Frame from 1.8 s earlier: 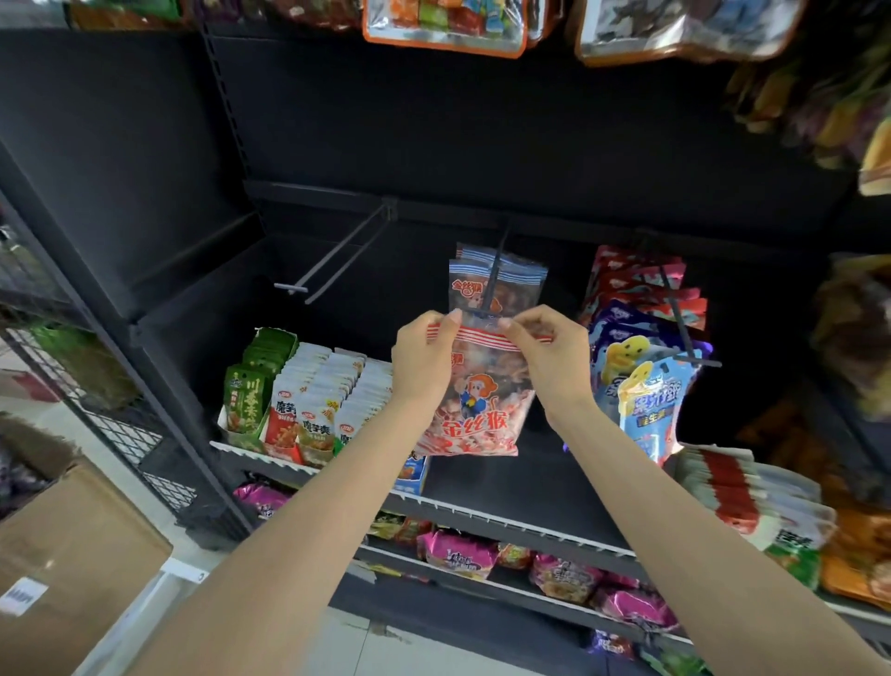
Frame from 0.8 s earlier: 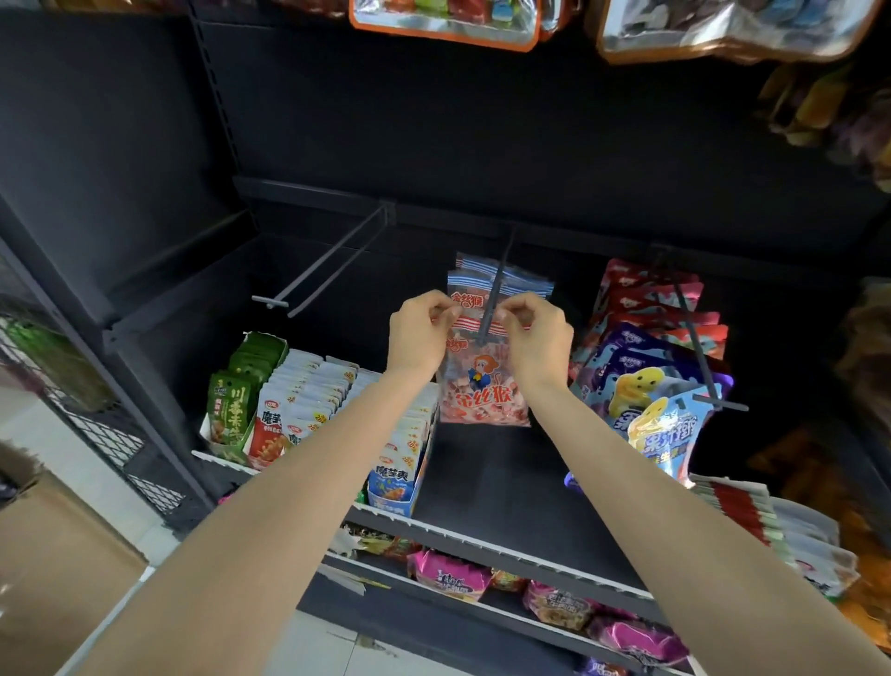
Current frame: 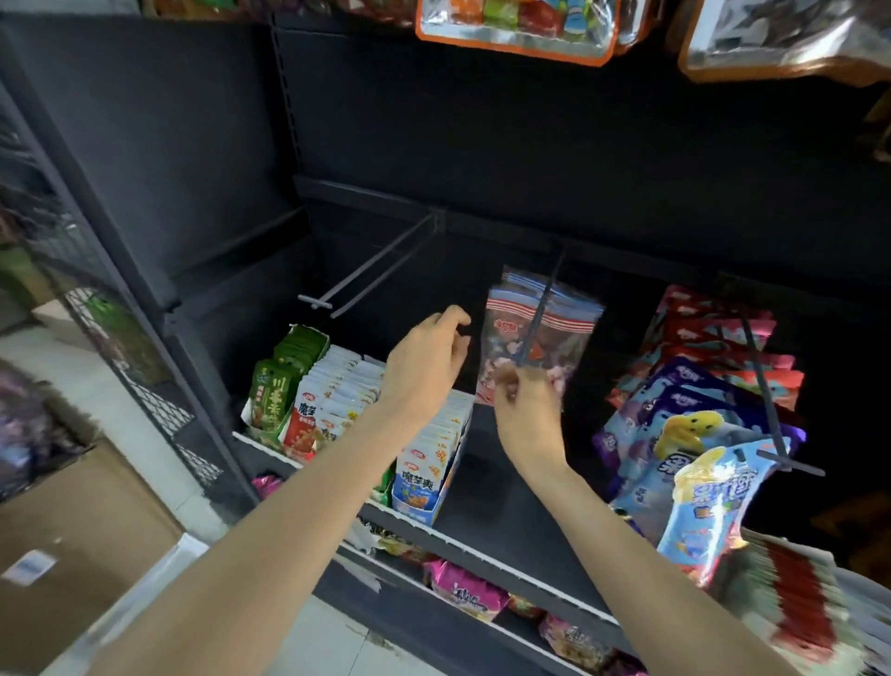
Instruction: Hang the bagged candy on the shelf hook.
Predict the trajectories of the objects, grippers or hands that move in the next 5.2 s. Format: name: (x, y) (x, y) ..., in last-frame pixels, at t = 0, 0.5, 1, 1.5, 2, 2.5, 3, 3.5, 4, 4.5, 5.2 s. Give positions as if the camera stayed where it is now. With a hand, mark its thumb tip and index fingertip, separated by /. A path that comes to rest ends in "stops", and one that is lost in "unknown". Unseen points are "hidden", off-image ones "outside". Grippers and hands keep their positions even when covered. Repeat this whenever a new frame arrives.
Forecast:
red-striped candy bag: hidden hidden outside outside outside outside (259, 435) (514, 458) (532, 417) (524, 399) (523, 374)
blue-striped candy bag: hidden hidden outside outside outside outside (164, 451) (435, 468) (446, 424) (447, 408) (464, 428)
left hand: (467, 333)/(467, 315) (76, 404)/(94, 396) outside outside outside outside (198, 377)/(194, 348) (455, 405)/(461, 396) (468, 365)/(472, 355) (472, 344)/(475, 338) (468, 375)/(476, 372)
right hand: (504, 385)/(496, 367) (125, 398)/(110, 396) outside outside outside outside (297, 363)/(266, 379) (528, 390)/(517, 394) (546, 355)/(535, 358) (556, 350)/(549, 338) (565, 368)/(546, 349)

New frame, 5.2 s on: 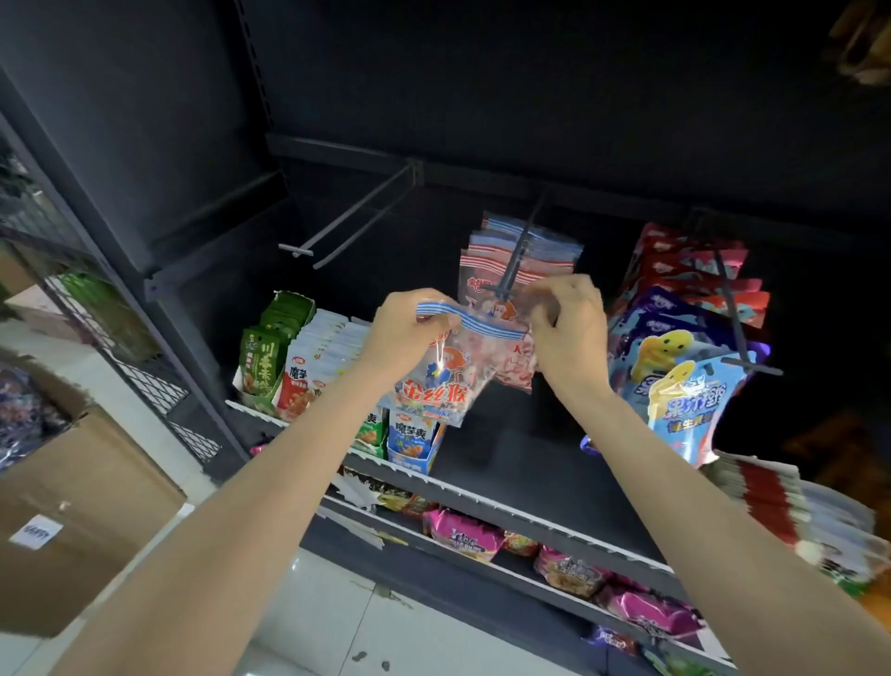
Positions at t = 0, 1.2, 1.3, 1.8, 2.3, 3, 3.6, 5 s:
red-striped candy bag: (507, 314) (520, 269) (520, 269) hidden hidden hidden hidden hidden
blue-striped candy bag: (451, 365) (495, 360) (497, 345) (496, 320) (491, 292) stops
blue-striped candy bag: (7, 390) (7, 390) (7, 390) (7, 390) (7, 390) outside outside (415, 406)
blue-striped candy bag: hidden hidden hidden hidden outside outside outside (300, 403)
left hand: (454, 317)/(461, 314) (492, 294)/(492, 289) (485, 289)/(492, 278) (468, 264)/(466, 242) (184, 342)/(189, 345) outside outside (321, 317)/(296, 335)
right hand: (547, 304)/(528, 288) (528, 298)/(525, 300) (531, 293)/(526, 286) (517, 313)/(511, 299) (230, 346)/(214, 341) outside/(4, 361) outside (384, 316)/(400, 333)

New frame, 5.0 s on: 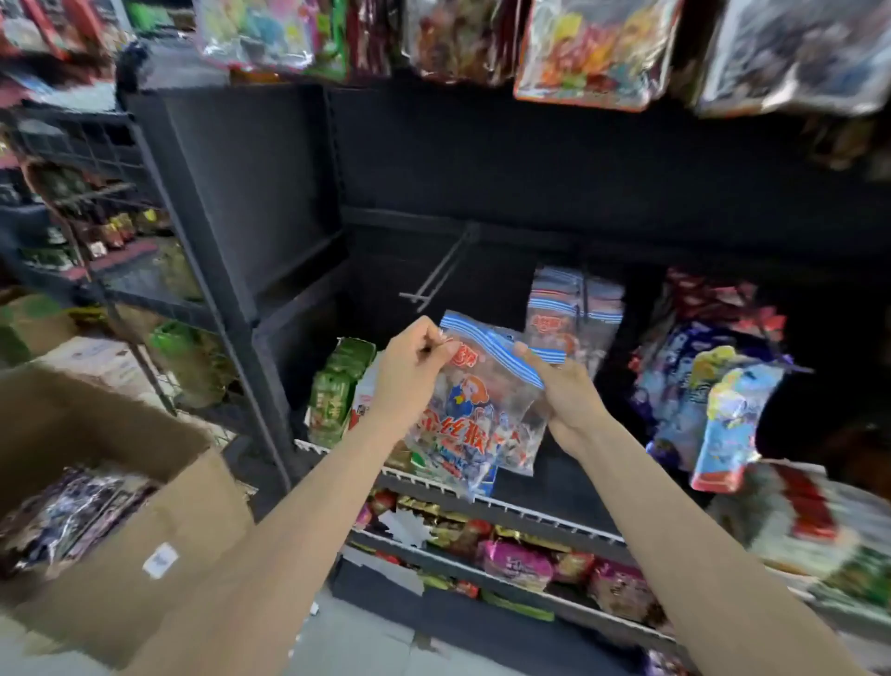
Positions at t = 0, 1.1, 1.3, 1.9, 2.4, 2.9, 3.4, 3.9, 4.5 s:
blue-striped candy bag: (522, 415) (586, 386) (588, 373) (589, 317) (589, 317) (589, 317) (589, 317) hidden hidden
blue-striped candy bag: (471, 404) (548, 374) (553, 373) (594, 387) (606, 379) (601, 377) (598, 364) (531, 371) (531, 371)
brown lollipop bag: (70, 509) (70, 509) (70, 509) (70, 509) (70, 509) (70, 509) (70, 509) (70, 509) (92, 518)
left hand: (453, 345)/(435, 360) (508, 328)/(491, 341) (513, 335)/(502, 341) (547, 334)/(539, 339) (553, 321)/(556, 328) (553, 319)/(552, 326) (531, 334)/(524, 315) (220, 376)/(225, 398) (51, 492)/(40, 507)
right hand: (501, 342)/(502, 358) (590, 323)/(592, 339) (601, 319)/(596, 306) (597, 332)/(595, 342) (603, 327)/(603, 336) (603, 333)/(602, 322) (551, 373)/(544, 359) (278, 393)/(264, 388) (70, 473)/(100, 453)

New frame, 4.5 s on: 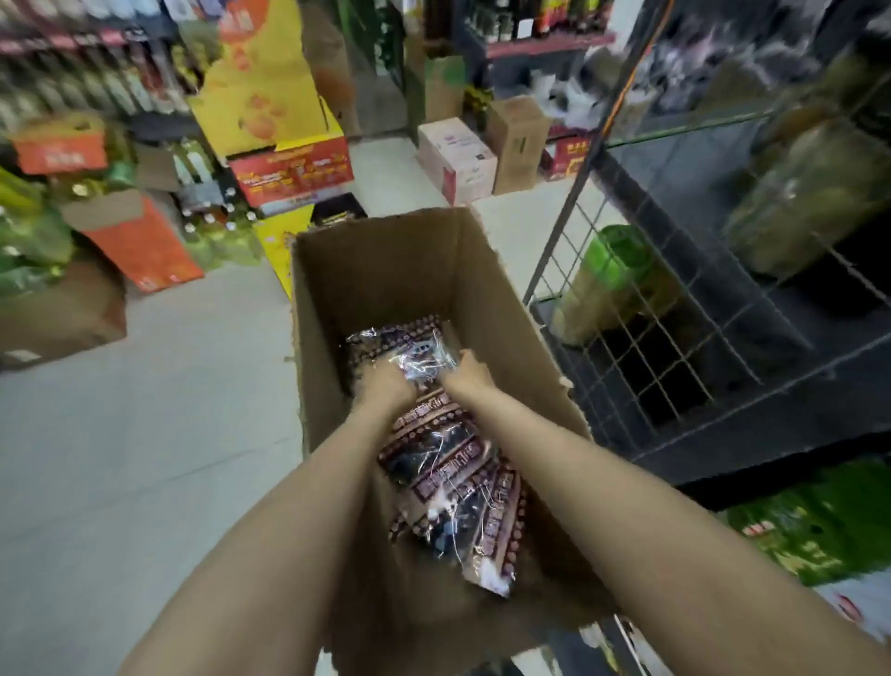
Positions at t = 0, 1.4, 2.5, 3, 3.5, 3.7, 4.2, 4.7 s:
brown lollipop bag: (404, 355) (436, 397) hidden hidden hidden hidden outside outside
brown lollipop bag: (425, 425) (422, 599) hidden hidden hidden hidden hidden hidden
left hand: (412, 379)/(396, 379) (464, 403)/(442, 367) unknown
right hand: (435, 372)/(462, 353) (480, 396)/(498, 402) unknown

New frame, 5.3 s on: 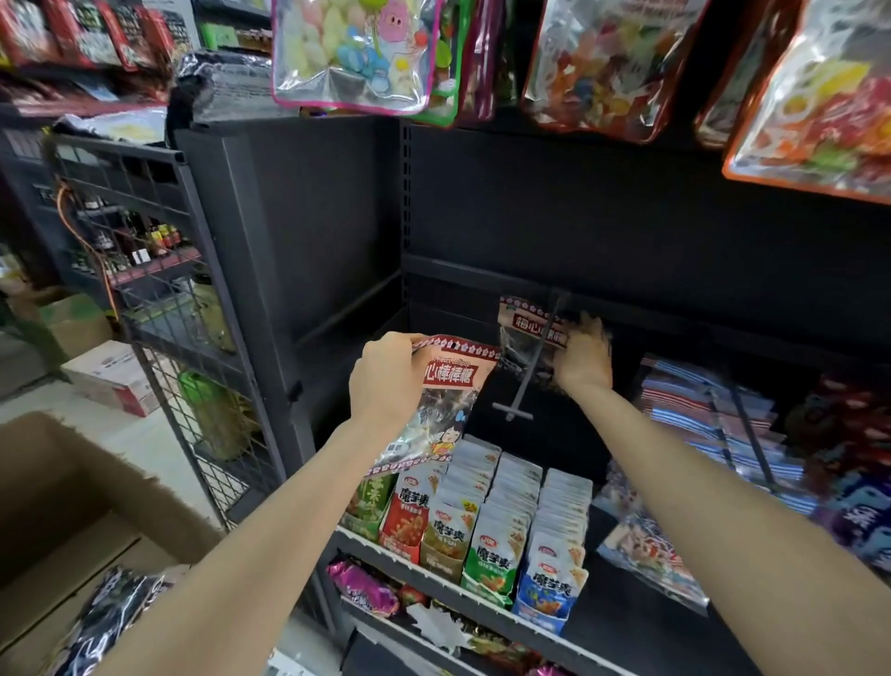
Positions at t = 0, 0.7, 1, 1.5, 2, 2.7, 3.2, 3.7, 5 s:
brown lollipop bag: (536, 348) (554, 343) stops
brown lollipop bag: (434, 404) (473, 523) (489, 503) (526, 437) (546, 353) (553, 370) stops
brown lollipop bag: (111, 613) (111, 613) (111, 613) (111, 613) (111, 613) (111, 613) (110, 633) (118, 615) (42, 480)
brown lollipop bag: (147, 641) (147, 641) (147, 641) (147, 641) (147, 641) (147, 641) (147, 641) (147, 641) outside
left hand: (426, 337)/(426, 330) (476, 420)/(472, 423) (479, 409)/(465, 415) (483, 365)/(498, 362) (508, 315)/(519, 312) (328, 422)/(330, 405) (44, 591)/(41, 600) (133, 639)/(104, 607) outside
right hand: (561, 351)/(568, 322) (538, 430)/(537, 437) (540, 418)/(537, 424) (568, 382)/(559, 374) (594, 347)/(586, 330) (363, 451)/(349, 446) (103, 574)/(146, 559) (169, 612)/(194, 595) (23, 417)/(6, 412)

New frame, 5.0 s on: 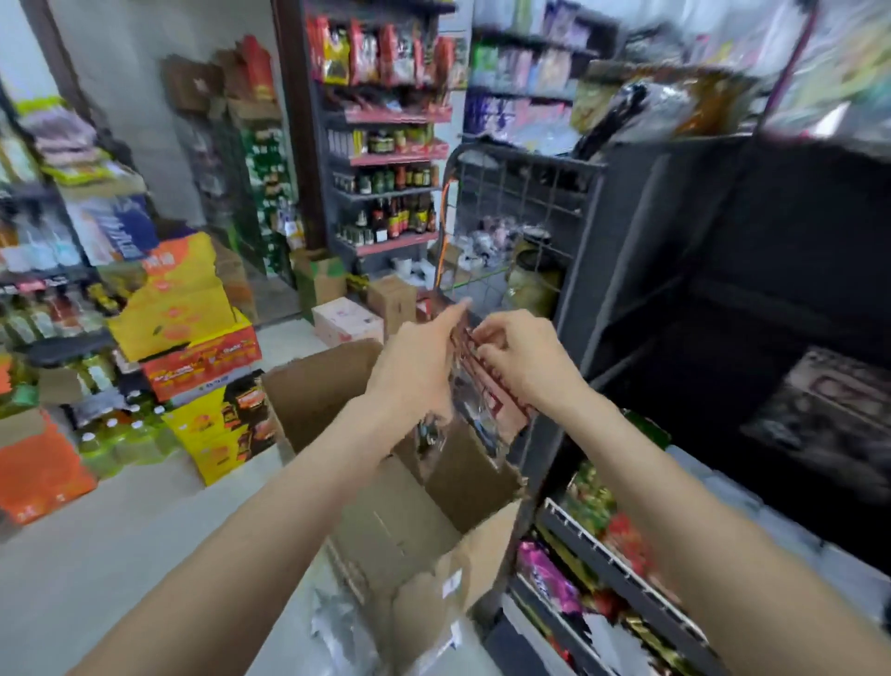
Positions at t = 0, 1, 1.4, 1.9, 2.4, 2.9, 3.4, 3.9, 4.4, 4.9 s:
brown lollipop bag: (480, 390) (876, 556) (876, 534) outside (879, 441) (888, 438) stops
brown lollipop bag: (445, 404) (823, 548) (827, 538) (867, 548) outside outside outside outside outside outside
left hand: (437, 373)/(457, 298) (780, 445)/(777, 433) (782, 438)/(774, 428) (805, 437)/(818, 444) (827, 438)/(825, 428) (848, 453)/(835, 426) (818, 453)/(803, 445) (824, 441)/(815, 444) (833, 419)/(824, 407) (843, 398)/(861, 376)
right hand: (484, 344)/(467, 337) outside outside outside outside (883, 575)/(862, 481) outside outside outside outside

